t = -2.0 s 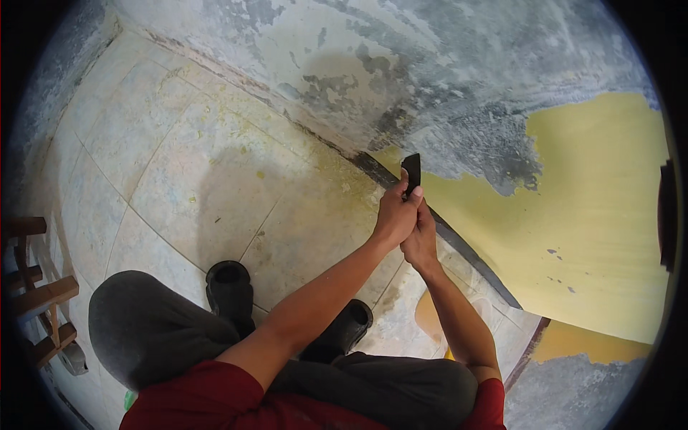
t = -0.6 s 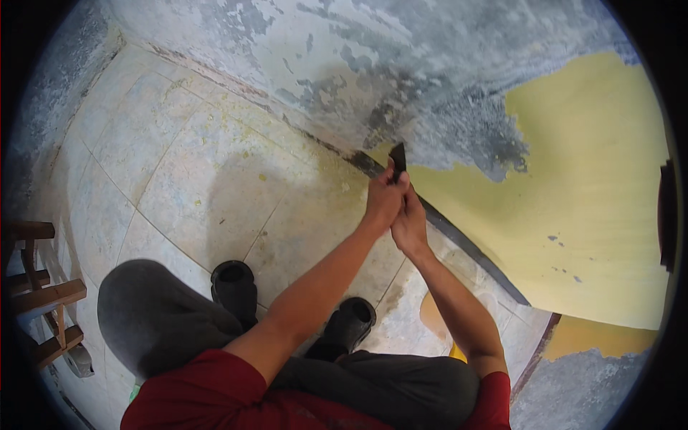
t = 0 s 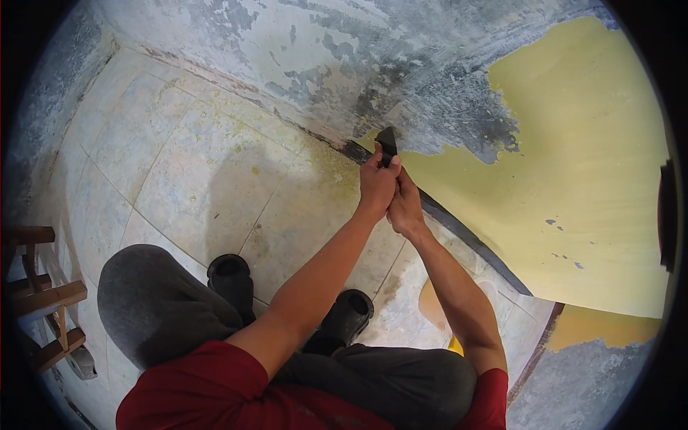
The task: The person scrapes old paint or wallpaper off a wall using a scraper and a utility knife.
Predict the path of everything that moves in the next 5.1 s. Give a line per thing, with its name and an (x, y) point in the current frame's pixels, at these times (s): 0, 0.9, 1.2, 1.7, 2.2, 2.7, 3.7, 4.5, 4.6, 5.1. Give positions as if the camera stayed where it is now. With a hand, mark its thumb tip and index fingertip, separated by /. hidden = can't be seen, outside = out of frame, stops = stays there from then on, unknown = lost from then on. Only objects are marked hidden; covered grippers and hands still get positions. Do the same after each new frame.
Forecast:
black-bladed scraper with wooden handle: (387, 157) (370, 145) (394, 159) (389, 152) (382, 152) (391, 152) (409, 235) (407, 184) (405, 168) (397, 179)
left hand: (398, 159)/(397, 151) (379, 142)/(378, 136) (399, 165)/(392, 151) (400, 156)/(398, 145) (391, 156)/(381, 142) (401, 154)/(393, 141) (392, 178)/(387, 166) (402, 167)/(400, 165) (414, 165)/(415, 166) (410, 175)/(380, 161)
right hand: (390, 179)/(386, 164) (376, 162)/(372, 151) (389, 180)/(383, 171) (394, 173)/(388, 163) (383, 172)/(377, 163) (397, 169)/(390, 160) (414, 238)/(408, 240) (412, 208)/(408, 191) (415, 194)/(408, 179) (397, 199)/(401, 182)

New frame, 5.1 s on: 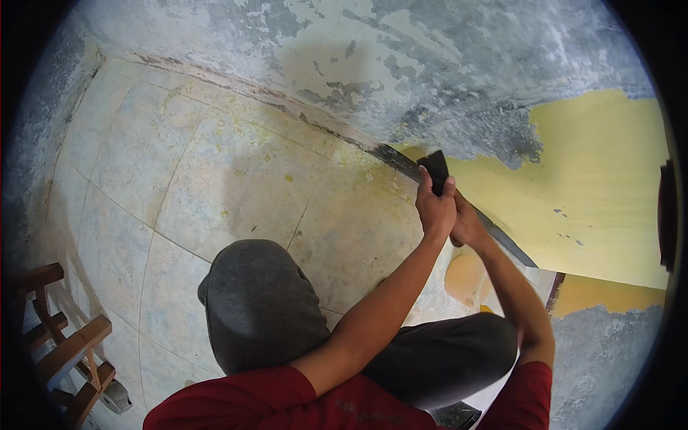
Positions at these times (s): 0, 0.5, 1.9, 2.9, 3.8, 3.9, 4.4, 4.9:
black-bladed scraper with wooden handle: (437, 183) (431, 179) (437, 175) (432, 170) (438, 173) (434, 168) (434, 168) (450, 169)
left hand: (449, 179)/(419, 165) (446, 184)/(419, 158) (449, 181)/(428, 158) (445, 174)/(423, 154) (449, 174)/(430, 154) (447, 172)/(428, 156) (447, 176)/(428, 159) (461, 178)/(441, 153)
right hand: (441, 202)/(440, 185) (425, 191)/(421, 187) (428, 183)/(427, 183) (428, 178)/(425, 177) (430, 180)/(433, 178) (429, 179)/(431, 176) (429, 181)/(431, 177) (440, 184)/(442, 181)

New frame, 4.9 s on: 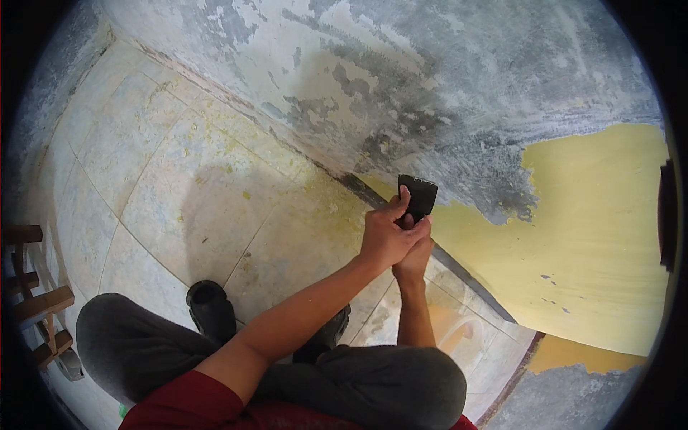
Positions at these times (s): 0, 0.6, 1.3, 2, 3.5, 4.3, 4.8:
left hand: (427, 222)/(408, 189) (434, 227)/(415, 197) (436, 226)/(412, 192) (435, 224)/(415, 192) (439, 213)/(416, 185) (433, 212)/(419, 192) (431, 205)/(415, 187)
right hand: (401, 225)/(406, 222) (406, 230)/(410, 227) (410, 226)/(410, 227) (407, 225)/(412, 222) (407, 219)/(418, 213) (404, 219)/(412, 216) (395, 217)/(409, 210)

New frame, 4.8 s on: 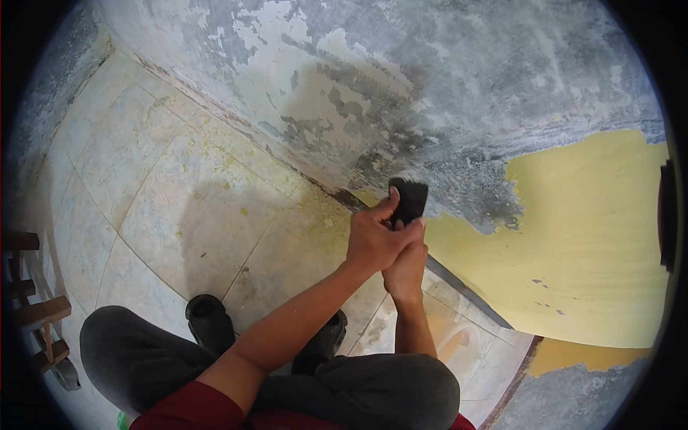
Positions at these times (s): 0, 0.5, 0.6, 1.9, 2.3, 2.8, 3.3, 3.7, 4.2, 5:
black-bladed scraper with wooden handle: (406, 214) (413, 214) (419, 224) (418, 216) (400, 284) (461, 353) (456, 352) (470, 339) (382, 242) (385, 227)
left hand: (421, 221)/(405, 204) (429, 227)/(409, 201) (432, 231)/(413, 202) (434, 226)/(412, 196) (398, 230)/(395, 222) (389, 218)/(383, 183) (395, 271)/(404, 239) (406, 254)/(404, 239) (373, 221)/(378, 215) (377, 212)/(386, 219)
right hand: (387, 233)/(400, 227) (394, 234)/(407, 226) (398, 237)/(409, 229) (401, 232)/(413, 224) (397, 284)/(396, 284) (462, 370)/(463, 363) (456, 365)/(457, 361) (465, 353)/(466, 342) (381, 266)/(386, 238) (380, 237)/(378, 227)

